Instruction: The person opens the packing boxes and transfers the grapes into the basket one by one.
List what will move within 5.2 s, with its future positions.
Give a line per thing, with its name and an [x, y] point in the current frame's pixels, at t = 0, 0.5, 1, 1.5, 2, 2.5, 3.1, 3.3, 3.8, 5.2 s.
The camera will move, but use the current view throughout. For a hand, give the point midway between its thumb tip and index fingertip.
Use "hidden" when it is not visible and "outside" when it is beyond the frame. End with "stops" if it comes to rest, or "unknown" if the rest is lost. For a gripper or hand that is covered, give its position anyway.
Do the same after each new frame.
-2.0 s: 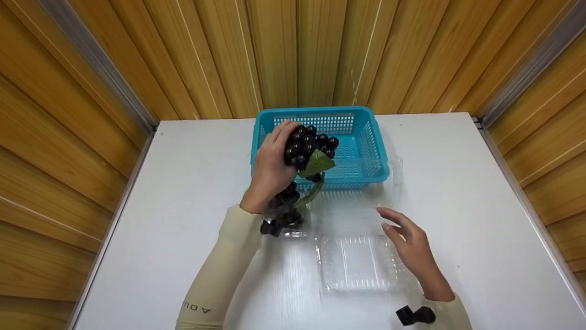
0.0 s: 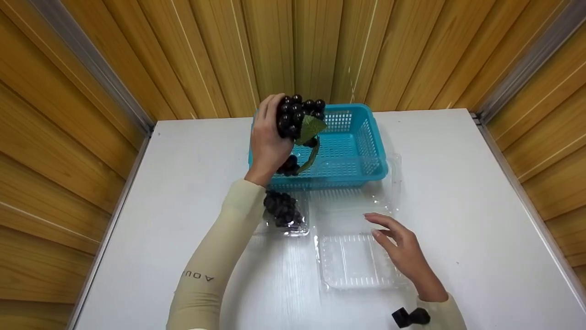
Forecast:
black grape bunch with green leaves: [298, 130] [296, 130] [298, 131] [297, 133] [295, 135] [293, 136] [292, 138] [293, 139] [292, 141] [300, 156]
left hand: [295, 112] [293, 113] [295, 115] [295, 118] [293, 121] [290, 124] [288, 127] [287, 127] [284, 130] [289, 130]

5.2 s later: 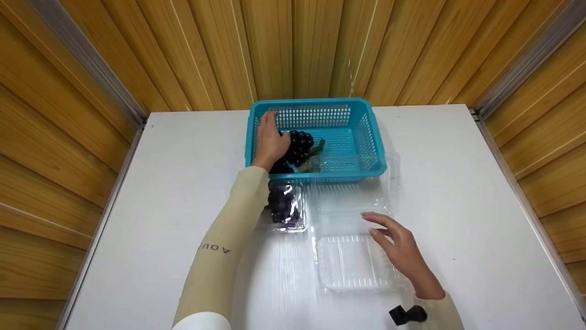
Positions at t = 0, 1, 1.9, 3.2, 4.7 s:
left hand: [287, 123] [295, 125] [297, 137] [298, 155] [298, 176]
right hand: [372, 226] [368, 217] [357, 213] [348, 215] [333, 214]

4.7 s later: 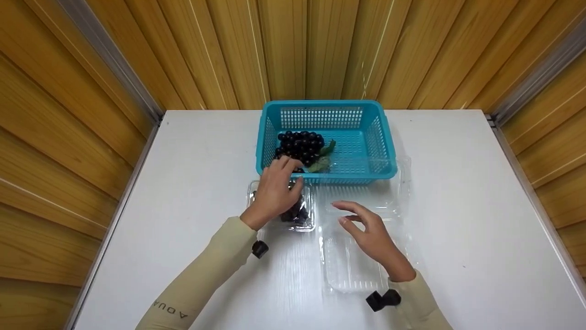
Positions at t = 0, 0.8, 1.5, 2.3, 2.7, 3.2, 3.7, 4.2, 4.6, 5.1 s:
left hand: [307, 175] [299, 187] [294, 194] [289, 197] [289, 198] [293, 202] [291, 209] stops
right hand: [341, 214] [336, 217] [331, 218] [325, 218] [323, 219] [320, 219] [319, 220] stops

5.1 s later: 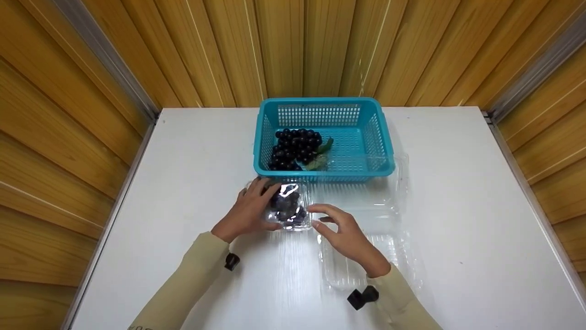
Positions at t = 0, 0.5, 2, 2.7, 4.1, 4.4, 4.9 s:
right hand: [313, 219] [308, 221] [289, 224] [287, 225] [292, 212] [294, 210] [297, 208]

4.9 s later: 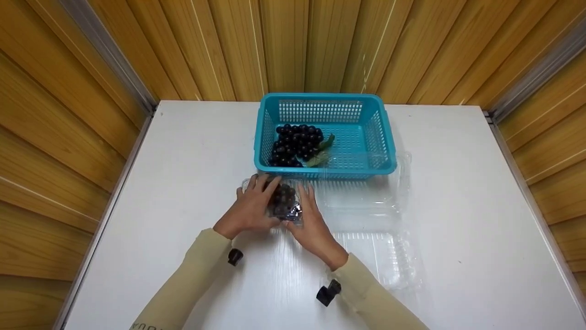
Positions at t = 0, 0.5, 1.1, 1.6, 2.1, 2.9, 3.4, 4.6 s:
right hand: [297, 205] [298, 202] [298, 200] [301, 202] [303, 200] [309, 200] stops

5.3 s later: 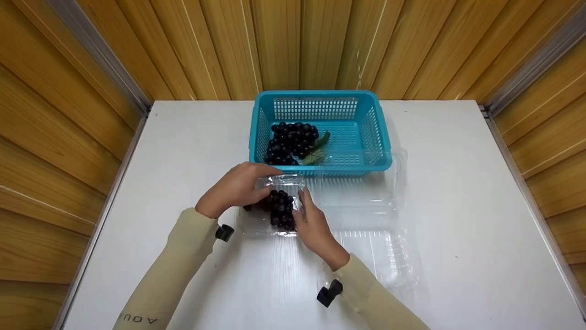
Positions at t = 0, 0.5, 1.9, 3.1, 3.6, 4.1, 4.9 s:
dark purple grape bunch: [277, 208] [276, 207] [279, 211] [279, 215] [280, 218] [280, 221] [280, 228]
left hand: [283, 185] [283, 174] [287, 192] [288, 211] [289, 214] stops
right hand: [305, 200] [296, 206] [288, 220] [289, 221] [288, 224] [289, 226] [289, 232]

